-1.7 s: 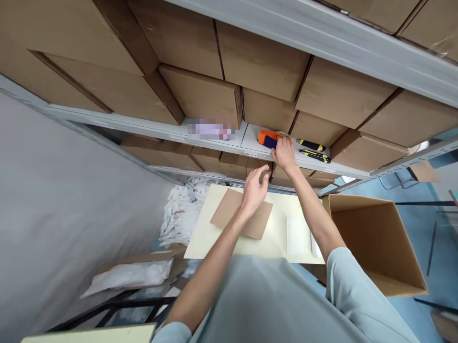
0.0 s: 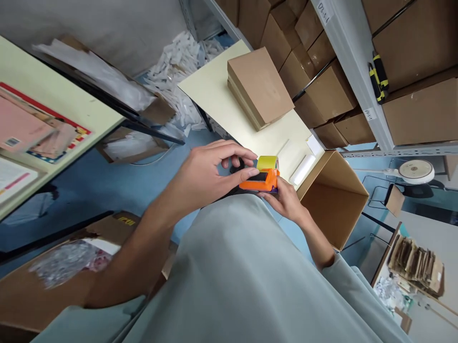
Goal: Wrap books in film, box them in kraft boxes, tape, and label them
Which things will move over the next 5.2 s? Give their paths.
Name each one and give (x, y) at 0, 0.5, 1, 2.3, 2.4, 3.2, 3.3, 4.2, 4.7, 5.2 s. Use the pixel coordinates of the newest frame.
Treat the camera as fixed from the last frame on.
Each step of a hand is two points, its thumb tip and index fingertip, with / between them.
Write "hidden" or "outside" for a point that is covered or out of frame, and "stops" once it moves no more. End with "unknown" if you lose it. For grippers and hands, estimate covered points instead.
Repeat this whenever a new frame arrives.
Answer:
small kraft box: (260, 88) (260, 88) (260, 88) (251, 82) (252, 77) (257, 80) (256, 81) (229, 85) (241, 79) (239, 86)
orange and blue tape dispenser: (262, 177) (259, 168) (282, 164) (278, 162) (277, 162) (290, 140) (290, 129) (239, 127) (224, 117) (278, 140)
left hand: (259, 167)/(254, 163) (247, 152)/(247, 157) (236, 132)/(236, 136) (255, 110)/(245, 110) (266, 109)/(254, 110) (253, 102)/(243, 104) (252, 102)/(243, 106) (250, 69)/(232, 53) (264, 86)/(263, 66) (260, 89)/(260, 71)
right hand: (258, 194)/(260, 186) (258, 183)/(261, 178) (280, 169)/(285, 170) (273, 166)/(277, 165) (272, 167)/(276, 166) (292, 143)/(292, 146) (296, 129)/(293, 134) (241, 133)/(234, 130) (225, 126)/(219, 123) (284, 147)/(279, 144)

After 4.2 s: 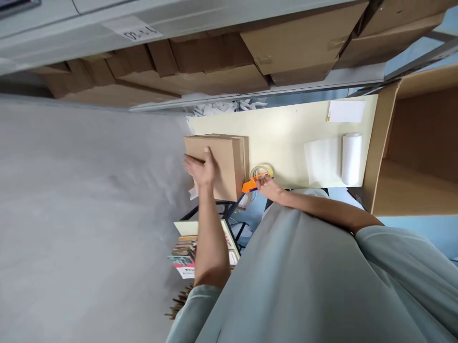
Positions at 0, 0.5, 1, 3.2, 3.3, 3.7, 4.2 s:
small kraft box: (219, 166) (216, 156) (222, 157) (228, 165) (226, 165) (207, 180) (207, 180)
orange and blue tape dispenser: (256, 181) (243, 185) (296, 153) hidden (283, 126) (196, 34) outside
left hand: (208, 142)/(191, 145) (231, 134)/(209, 119) (233, 137)/(213, 122) (267, 176)/(268, 164) (267, 177)/(268, 165) (242, 136)/(213, 86) (232, 134)/(209, 94)
right hand: (262, 185)/(256, 186) (250, 191)/(245, 192) (306, 159)/(300, 154) unknown

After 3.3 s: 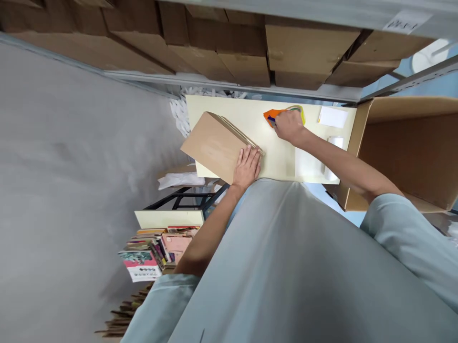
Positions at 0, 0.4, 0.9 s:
small kraft box: (219, 147) (206, 148) (206, 148)
orange and blue tape dispenser: (281, 117) (247, 8) outside
left hand: (259, 164)/(261, 154) (260, 100)/(250, 50) (248, 100)/(236, 62)
right hand: (259, 134)/(267, 126) (256, 42)/(268, 6) outside

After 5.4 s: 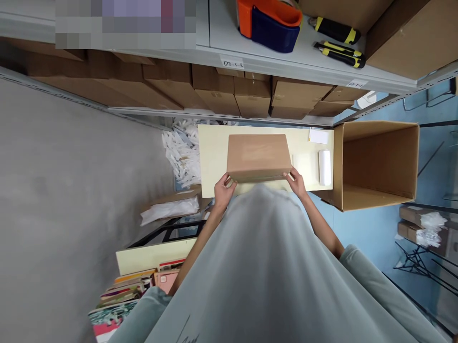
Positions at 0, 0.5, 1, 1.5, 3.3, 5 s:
small kraft box: (259, 158) (255, 160) (255, 159) (262, 158) (254, 160) (246, 158)
left hand: (237, 179)/(236, 170) (232, 157)/(232, 163) (236, 157)/(232, 148) (235, 172)/(229, 157) (241, 145)/(235, 147) unknown
right hand: (283, 172)/(281, 167) (282, 153)/(280, 163) (276, 158)/(283, 151) (282, 172)/(291, 169) (280, 145)/(280, 146) (316, 140)/(318, 136)

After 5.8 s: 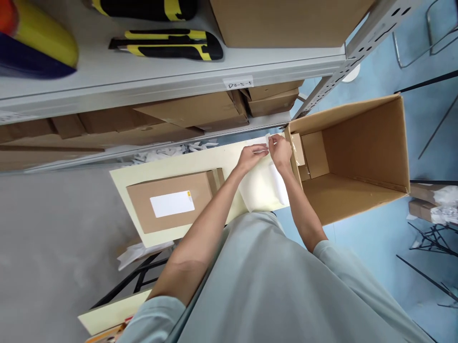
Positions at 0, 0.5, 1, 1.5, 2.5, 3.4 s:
white label with yellow corner: (268, 145) (281, 143) (284, 148) (276, 157) outside outside
left hand: (266, 152)/(267, 150) (267, 155)/(274, 141) (271, 156)/(275, 141) unknown
right hand: (270, 137)/(269, 139) (291, 138)/(290, 142) (297, 147)/(294, 151) (279, 170)/(278, 169) outside/(97, 269) outside/(55, 279)

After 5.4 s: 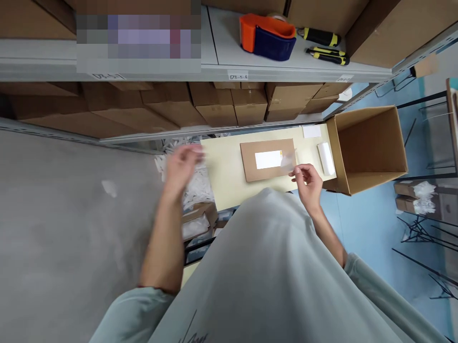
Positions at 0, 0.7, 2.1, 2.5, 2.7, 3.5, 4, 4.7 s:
white label with yellow corner: (288, 159) (283, 158) (289, 166) (275, 183) (285, 183) (274, 163) (270, 159) (268, 158)
left hand: (226, 150)/(227, 153) (277, 163)/(272, 167) (273, 171)/(266, 165) (267, 176)/(262, 175) (267, 177)/(259, 172) (262, 160)/(254, 156) (258, 155)/(252, 152) (257, 155)/(252, 152)
right hand: (296, 168)/(294, 171) (293, 171)/(289, 174) (302, 174)/(301, 178) (297, 185)/(297, 190) (295, 179)/(296, 182) (289, 159)/(291, 161) (282, 155)/(285, 157) (283, 156)/(283, 158)

